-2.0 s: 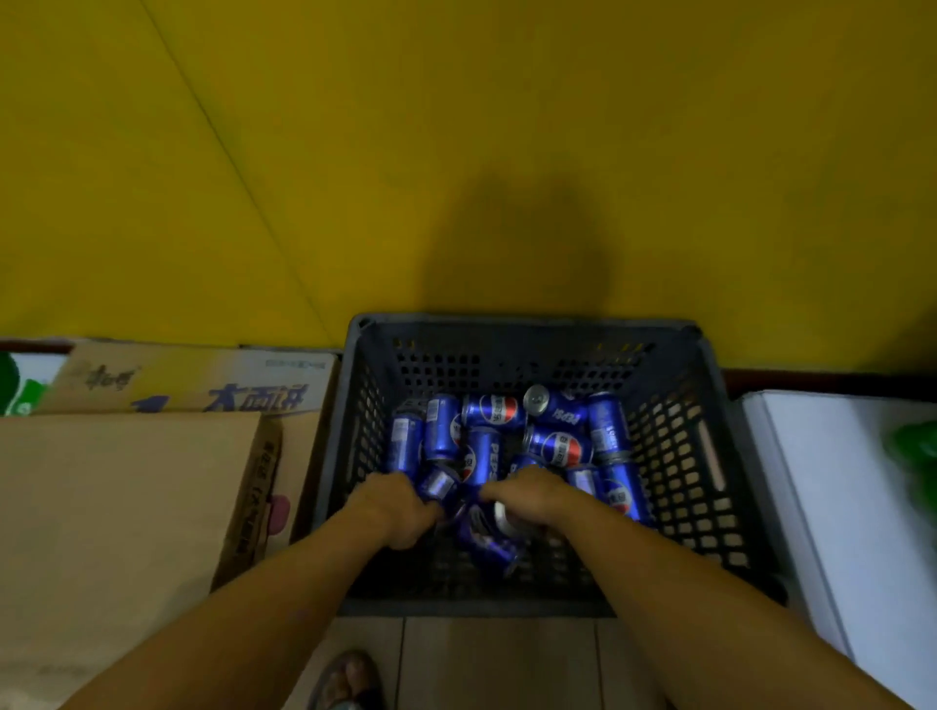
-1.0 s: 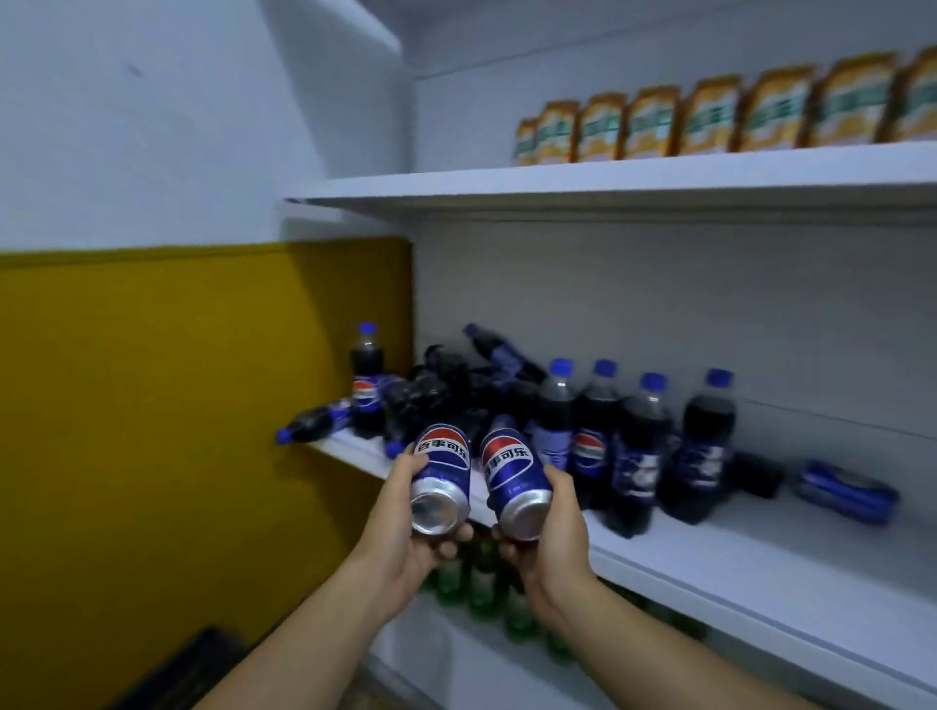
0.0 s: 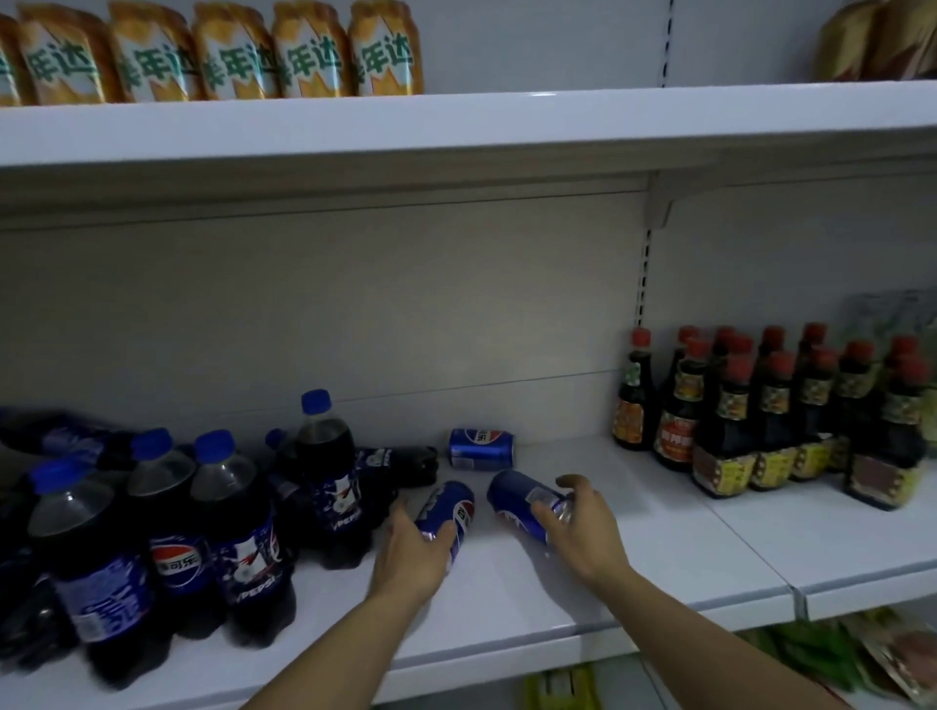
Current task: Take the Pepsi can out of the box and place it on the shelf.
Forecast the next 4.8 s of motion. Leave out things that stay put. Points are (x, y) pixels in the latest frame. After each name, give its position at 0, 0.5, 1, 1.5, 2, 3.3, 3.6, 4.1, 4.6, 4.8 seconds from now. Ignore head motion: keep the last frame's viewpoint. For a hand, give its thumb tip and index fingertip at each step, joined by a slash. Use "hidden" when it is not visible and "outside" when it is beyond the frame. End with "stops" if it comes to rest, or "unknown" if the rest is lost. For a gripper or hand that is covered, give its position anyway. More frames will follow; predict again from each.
blue Pepsi can: (447, 520) (435, 512) (421, 501) stops
blue Pepsi can: (527, 505) (531, 491) (604, 442) stops
blue Pepsi can: hidden hidden hidden hidden hidden hidden hidden outside (443, 547) (458, 522)
blue Pepsi can: outside outside outside outside outside hidden hidden (189, 692) (530, 556) (538, 523)
left hand: (451, 521)/(403, 490) (392, 518)/(375, 476) outside unknown
right hand: (535, 499)/(558, 478) (529, 513)/(532, 489) outside unknown

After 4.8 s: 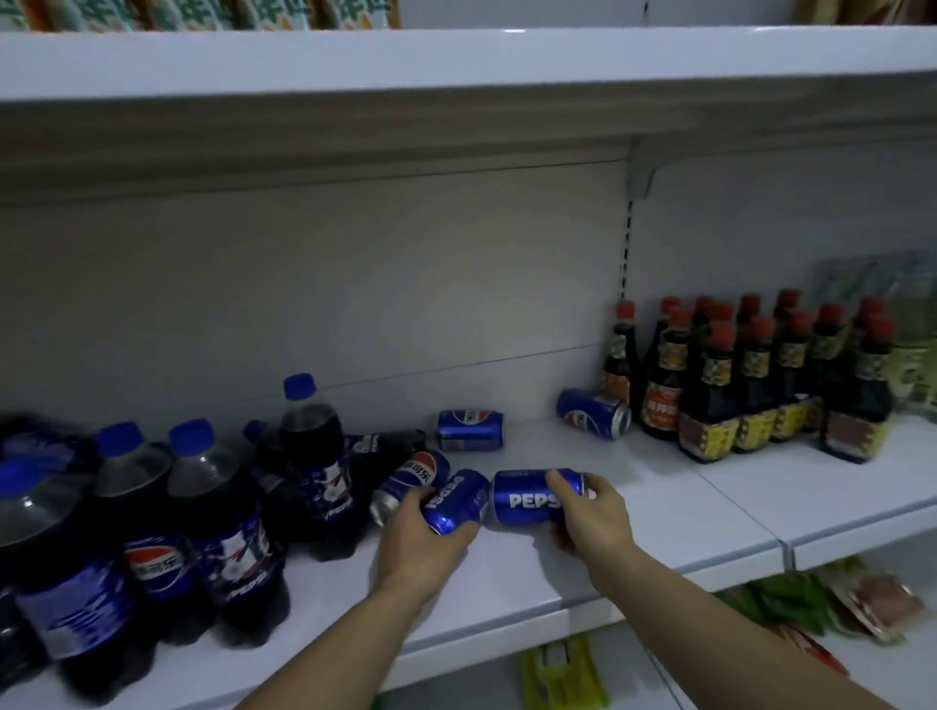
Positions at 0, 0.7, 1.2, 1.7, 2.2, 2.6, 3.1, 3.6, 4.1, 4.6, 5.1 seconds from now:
blue Pepsi can: (455, 502) (480, 473) stops
blue Pepsi can: (536, 498) (546, 423) stops
blue Pepsi can: hidden hidden hidden hidden hidden hidden hidden hidden hidden outside (421, 559)
blue Pepsi can: outside outside outside outside outside outside outside hidden hidden outside (547, 519)
left hand: (478, 523)/(442, 490) (423, 505)/(416, 473) outside unknown
right hand: (552, 471)/(573, 473) (522, 494)/(536, 461) outside unknown

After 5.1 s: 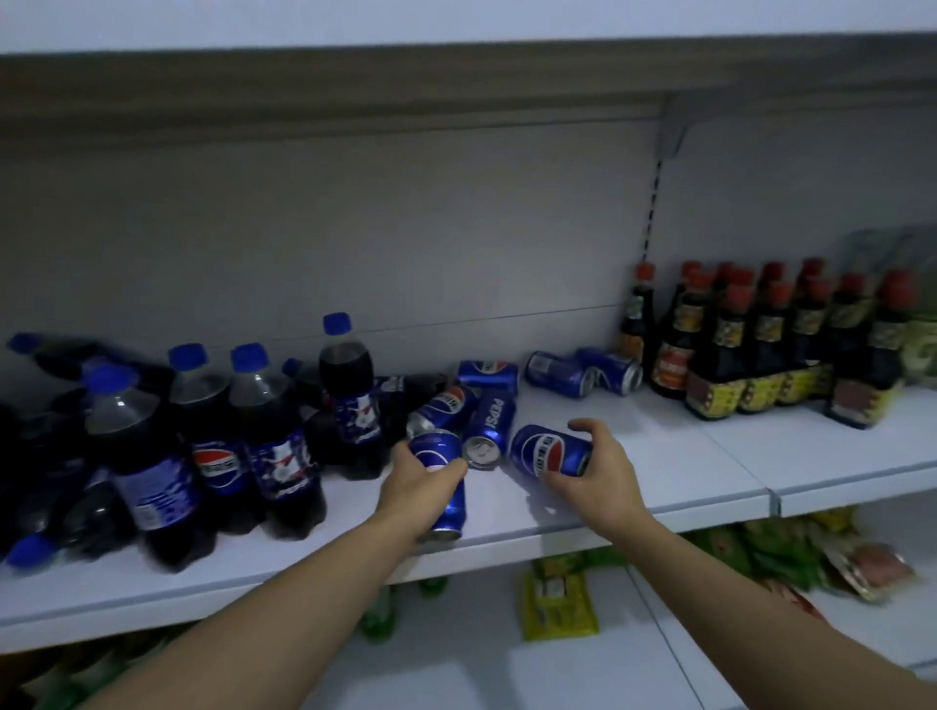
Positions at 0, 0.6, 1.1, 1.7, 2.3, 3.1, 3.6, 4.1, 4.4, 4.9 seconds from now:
blue Pepsi can: (438, 480) (478, 437) (462, 451) stops
blue Pepsi can: (552, 452) (540, 419) (551, 419) stops
blue Pepsi can: outside outside outside outside outside outside hidden hidden outside (386, 491)
blue Pepsi can: outside outside outside outside outside outside outside hidden outside (509, 493)
left hand: (459, 463)/(424, 449) (485, 412)/(459, 408) (415, 391)/(419, 395) unknown
right hand: (539, 472)/(565, 422) (544, 439)/(548, 391) (480, 446)/(484, 407) unknown

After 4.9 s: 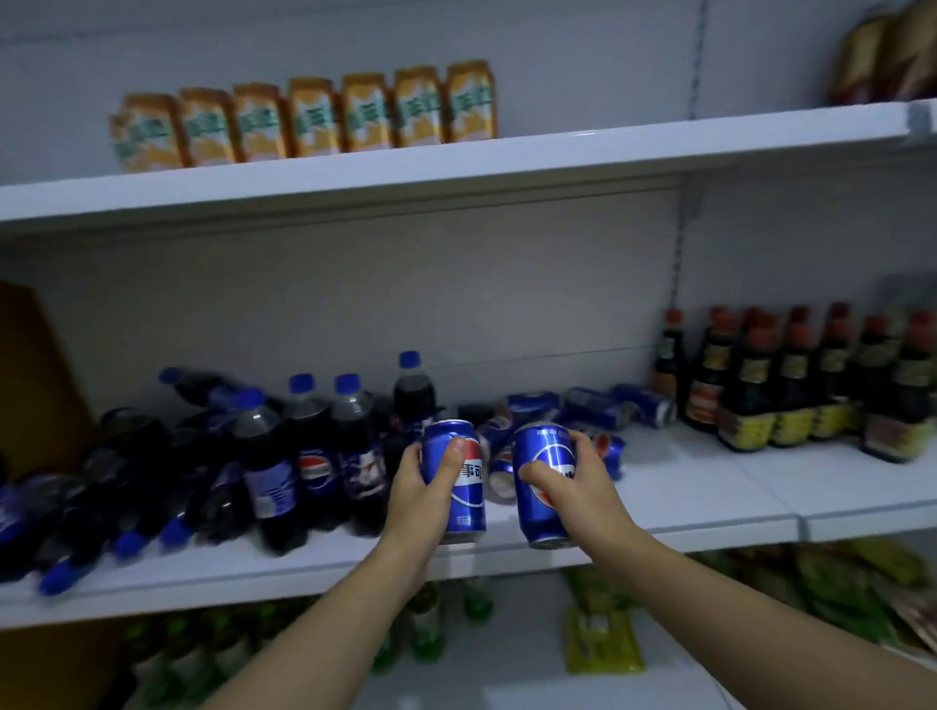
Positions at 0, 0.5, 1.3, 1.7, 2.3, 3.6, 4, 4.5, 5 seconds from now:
blue Pepsi can: (454, 479) (515, 465) (539, 458) (529, 466) stops
blue Pepsi can: (546, 483) (578, 484) (590, 447) (598, 454) stops
blue Pepsi can: outside outside outside outside outside outside outside outside (222, 558)
blue Pepsi can: outside outside outside outside outside outside outside outside (432, 505)
left hand: (461, 443)/(456, 447) (541, 464)/(511, 431) (553, 471)/(543, 423) (368, 477)/(373, 455) unknown
right hand: (522, 473)/(550, 437) (560, 487)/(589, 433) (584, 450)/(580, 420) (415, 466)/(402, 442) outside outside outside outside (400, 526)/(414, 470)

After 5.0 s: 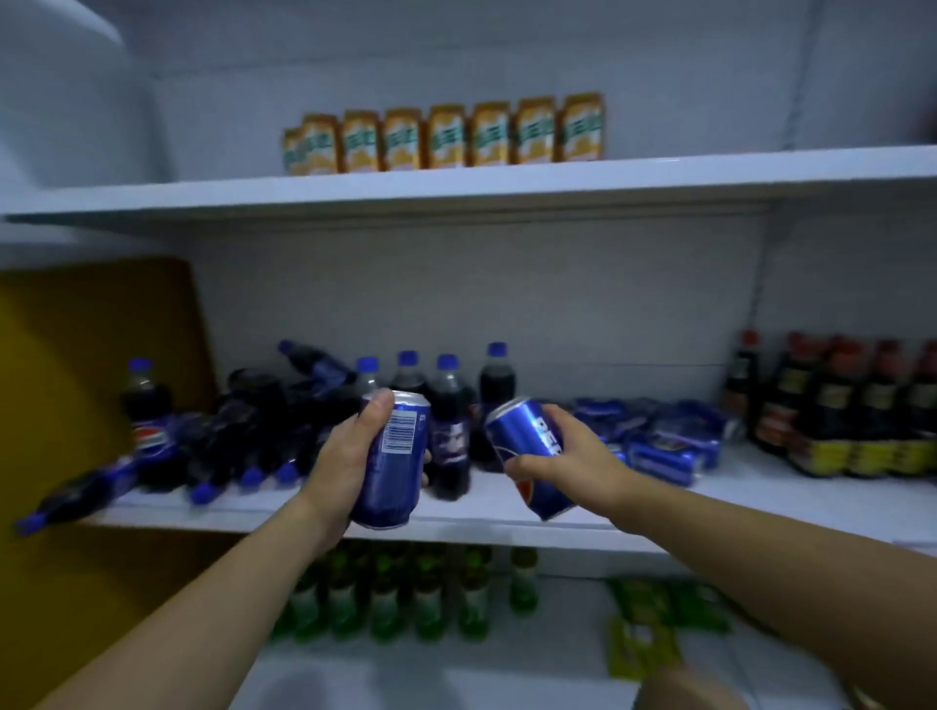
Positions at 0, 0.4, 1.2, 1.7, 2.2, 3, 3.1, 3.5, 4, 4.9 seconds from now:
blue Pepsi can: (391, 458) (545, 453) (589, 400) (594, 400) hidden hidden hidden hidden hidden hidden
blue Pepsi can: (533, 457) (696, 485) (643, 406) (652, 397) (661, 390) stops
left hand: (404, 391)/(422, 433) (581, 408)/(563, 422) (611, 410)/(601, 374) (603, 405)/(595, 363) (580, 356)/(583, 320) outside outside outside outside outside
right hand: (507, 469)/(516, 429) (672, 503)/(695, 457) (640, 419)/(638, 379) (646, 411)/(649, 366) (609, 381)/(616, 337) outside outside outside outside outside

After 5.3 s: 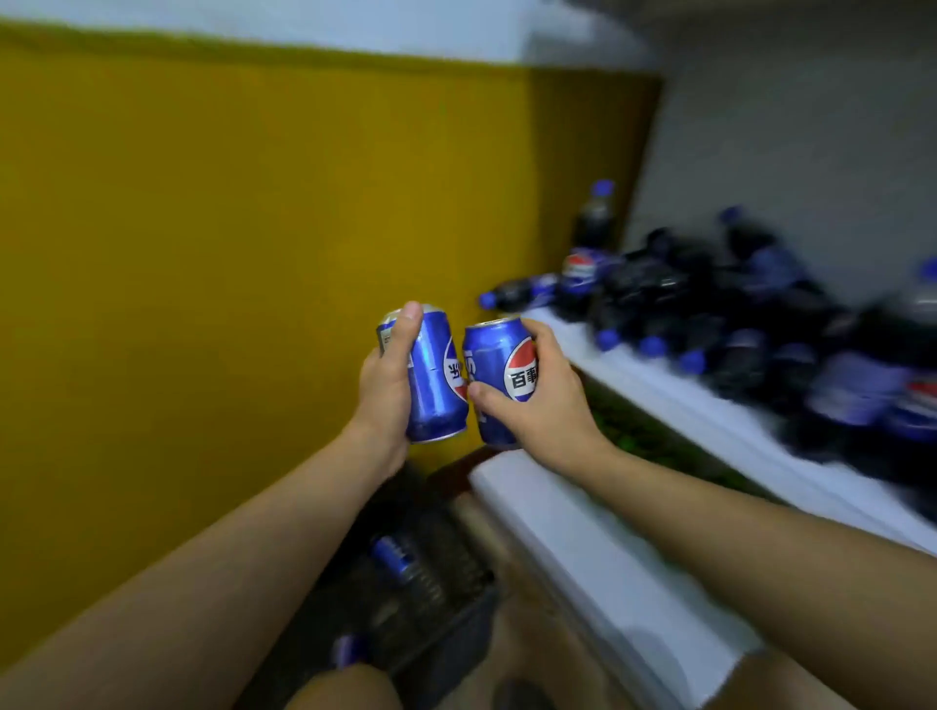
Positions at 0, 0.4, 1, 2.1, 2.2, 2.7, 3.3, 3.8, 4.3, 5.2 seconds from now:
blue Pepsi can: (427, 373) outside outside outside outside outside outside hidden hidden hidden
blue Pepsi can: (502, 379) outside outside outside outside outside outside hidden hidden hidden
left hand: (445, 306)/(458, 329) outside outside outside outside outside outside outside (691, 277)/(688, 222) (290, 488)/(285, 465)
right hand: (489, 393)/(526, 330) outside outside outside outside outside outside outside (775, 304)/(796, 221) (339, 518)/(336, 477)

